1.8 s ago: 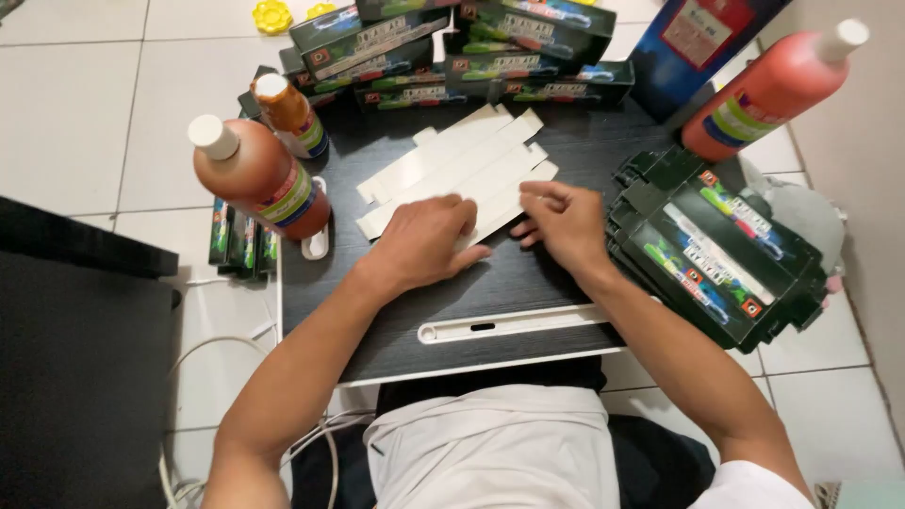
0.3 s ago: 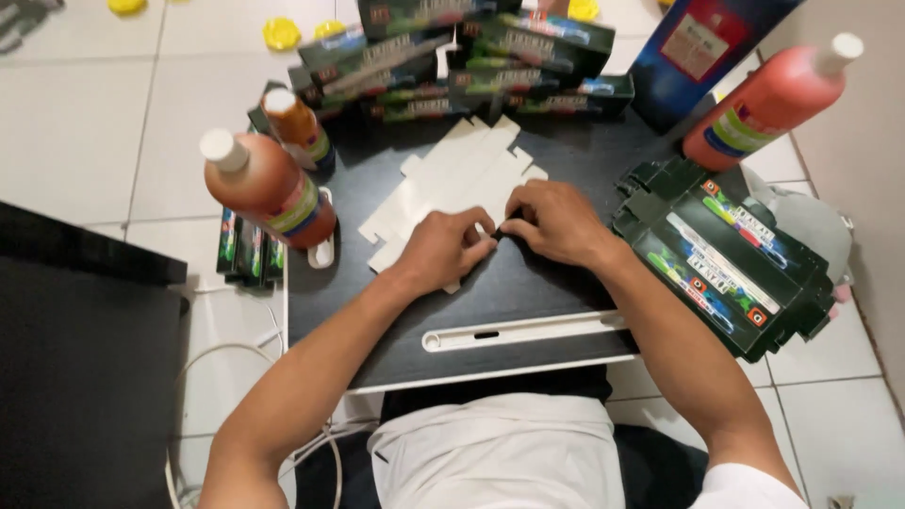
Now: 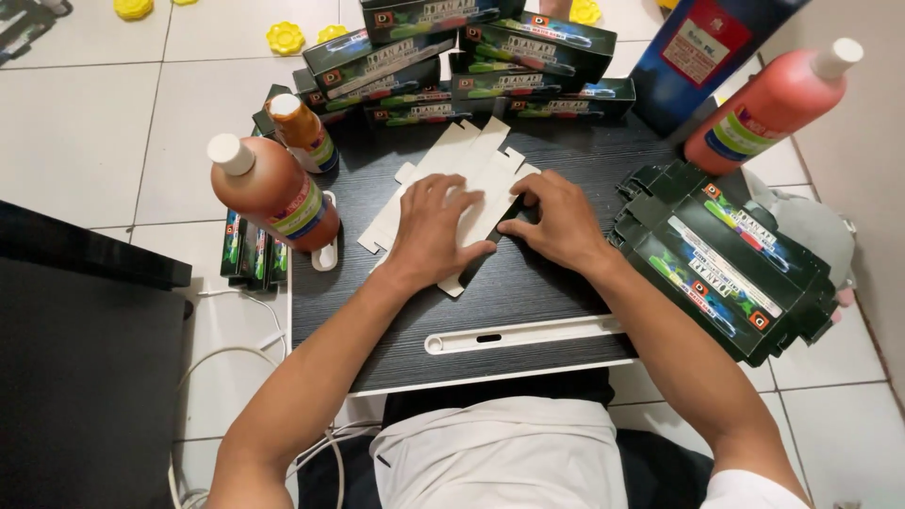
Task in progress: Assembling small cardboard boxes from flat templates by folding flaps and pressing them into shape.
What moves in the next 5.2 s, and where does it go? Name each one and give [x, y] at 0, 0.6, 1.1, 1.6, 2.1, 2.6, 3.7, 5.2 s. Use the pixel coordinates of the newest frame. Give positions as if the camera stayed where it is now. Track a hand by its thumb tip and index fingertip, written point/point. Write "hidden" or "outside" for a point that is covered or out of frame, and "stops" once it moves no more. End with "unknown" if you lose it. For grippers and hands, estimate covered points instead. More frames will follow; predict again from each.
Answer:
left hand: [491, 246]/[480, 197] [491, 245]/[466, 186] [493, 246]/[466, 186] [485, 261]/[467, 186] [486, 259]/[468, 189] [485, 250]/[469, 188] [485, 254]/[469, 191] [482, 267]/[469, 190]
right hand: [505, 228]/[513, 195] [502, 221]/[531, 179] [512, 201]/[538, 182] [525, 178]/[549, 178] [519, 195]/[543, 199] [501, 230]/[525, 230] [487, 260]/[510, 250] [520, 186]/[546, 197]

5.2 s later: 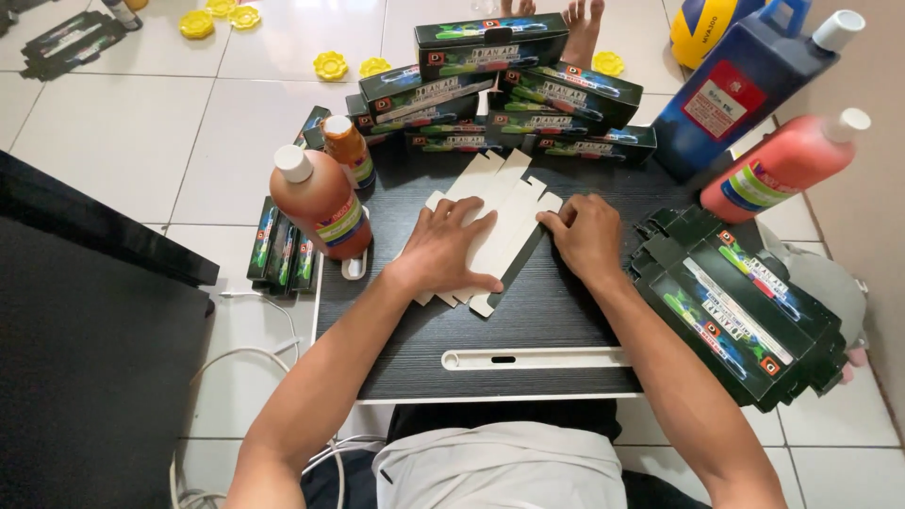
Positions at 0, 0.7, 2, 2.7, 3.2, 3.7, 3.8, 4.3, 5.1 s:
left hand: [501, 290]/[493, 216] [493, 263]/[495, 216] [520, 287]/[482, 224] [519, 285]/[477, 227] [517, 282]/[481, 221] [508, 266]/[485, 218] stops
right hand: [540, 217]/[565, 229] [499, 277]/[529, 281] [516, 259]/[544, 243] [528, 198]/[556, 204] [536, 194]/[561, 209] [525, 215]/[554, 222] [523, 223]/[550, 231] [515, 261]/[544, 268] [514, 294]/[540, 267]

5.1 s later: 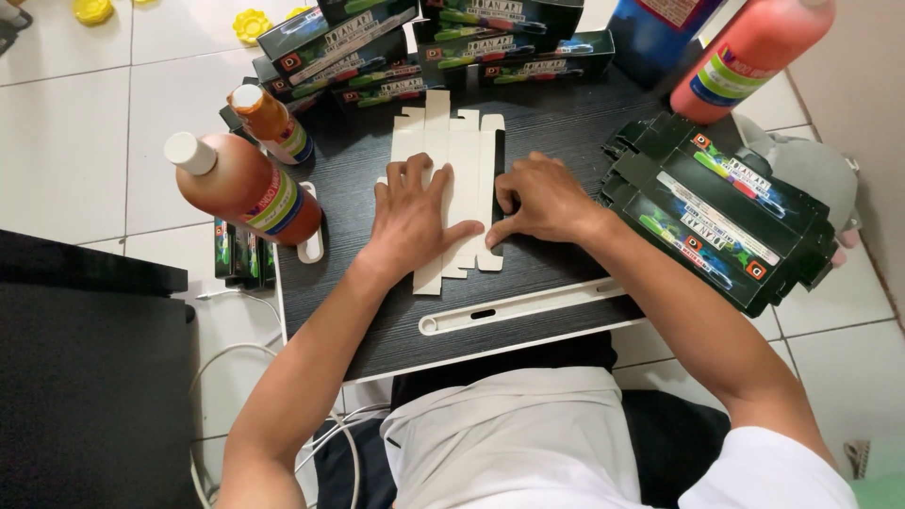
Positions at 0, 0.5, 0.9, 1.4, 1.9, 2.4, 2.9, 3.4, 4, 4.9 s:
flat cardboard box template, white inside and dark printed outside: [444, 191] [444, 189] [449, 189] [452, 190] [448, 191] [455, 198] stops
left hand: [479, 224]/[444, 174] [481, 227]/[442, 169] [482, 227]/[448, 176] [530, 204]/[488, 194] [514, 206]/[500, 208] [508, 200]/[483, 169] [489, 204]/[481, 180] [483, 224]/[479, 172] [478, 241]/[481, 176] [480, 240]/[473, 171]
right hand: [489, 248]/[513, 215] [491, 164]/[517, 144] [494, 143]/[518, 132] [497, 134]/[522, 136] [501, 132]/[514, 135] [491, 144]/[503, 119] [484, 161]/[487, 137] [492, 164]/[500, 136] [492, 136]/[513, 131] [493, 205]/[526, 209]

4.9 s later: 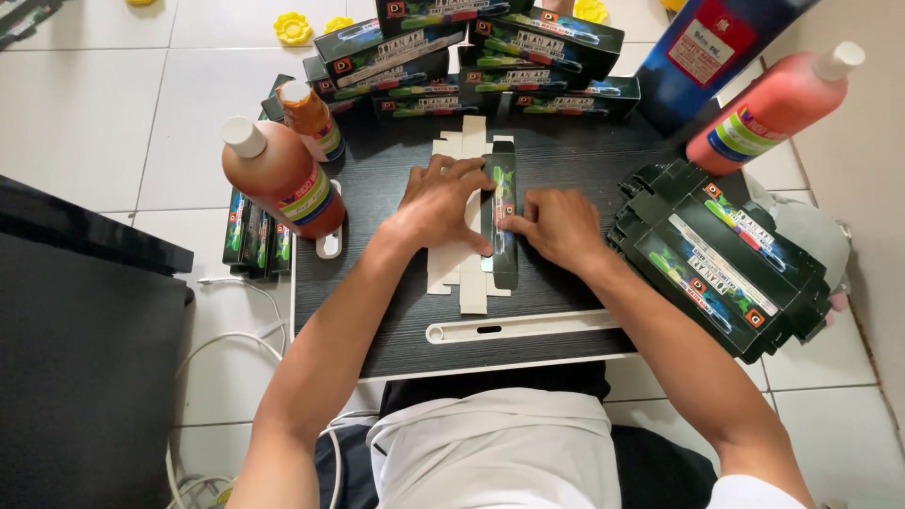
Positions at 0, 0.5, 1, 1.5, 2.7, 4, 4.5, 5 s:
right hand: [504, 224]/[534, 232] [510, 279]/[535, 267] [505, 263]/[534, 242] [501, 225]/[532, 209] [503, 145]/[532, 163] [497, 212]/[529, 224] [501, 242]/[533, 254] [504, 269]/[535, 274]

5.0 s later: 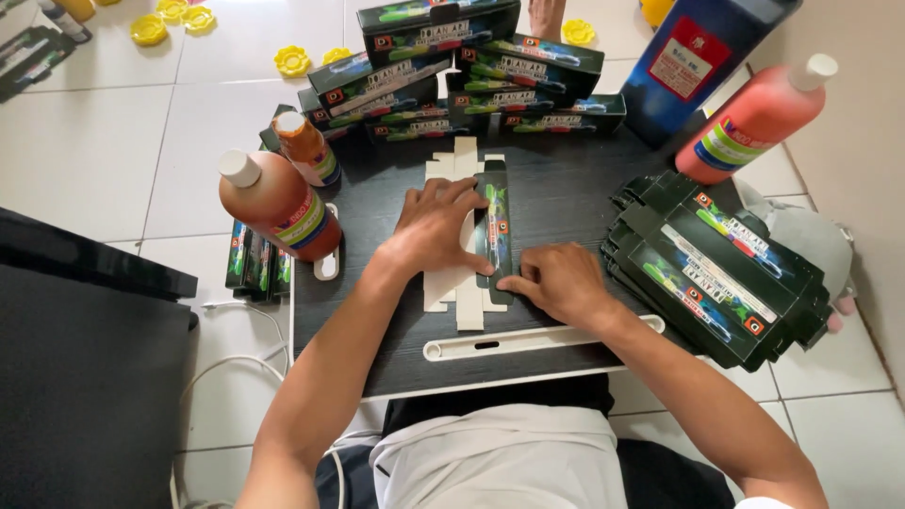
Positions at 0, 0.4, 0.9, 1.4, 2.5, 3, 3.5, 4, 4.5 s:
flat cardboard box template, white inside and dark printed outside: [468, 233] [468, 233] [468, 231] [467, 233] [468, 227] [489, 228] [496, 241] stops
left hand: [487, 273]/[483, 207] [489, 275]/[484, 207] [487, 273]/[484, 206] [487, 275]/[483, 208] [494, 221]/[459, 173] [477, 207]/[461, 183] [489, 237]/[488, 202] [506, 269]/[492, 199] [506, 271]/[489, 199]
right hand: [504, 286]/[536, 290] [499, 217]/[529, 231] [495, 190]/[523, 201] [495, 230]/[527, 242] [500, 231]/[509, 208] [492, 217]/[502, 182] [518, 196]/[519, 186] [508, 186]/[533, 189] [510, 225]/[539, 233]

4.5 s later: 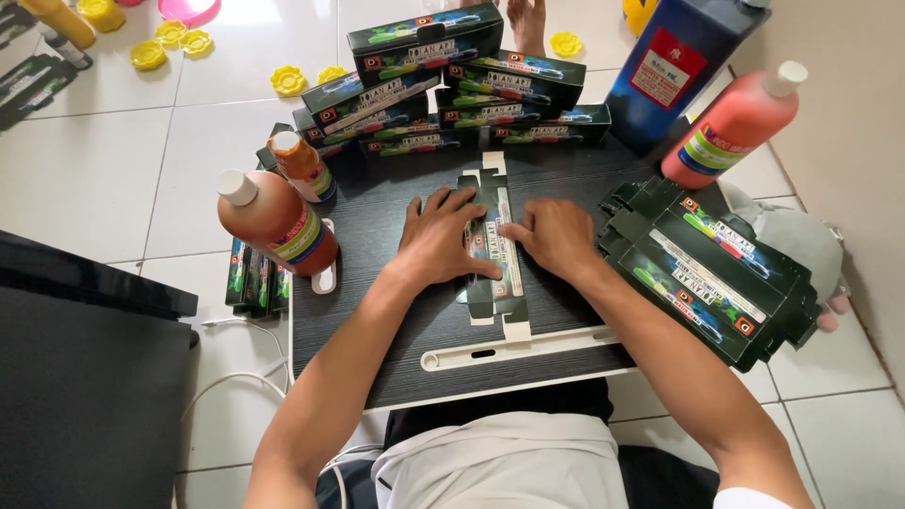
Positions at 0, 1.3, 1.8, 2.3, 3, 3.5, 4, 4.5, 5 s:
left hand: [503, 279]/[484, 209] [502, 280]/[481, 212] [497, 281]/[479, 215] [495, 282]/[476, 219] [494, 283]/[477, 219] [496, 282]/[478, 219] [494, 288]/[478, 221] [493, 287]/[480, 218] [495, 230]/[455, 180]
right hand: [505, 235]/[535, 241] [502, 211]/[521, 216] [498, 204]/[522, 207] [503, 232]/[530, 240] [511, 283]/[544, 291] [512, 304]/[543, 304] [498, 258]/[530, 246] [498, 205]/[526, 210] [498, 204]/[527, 211]

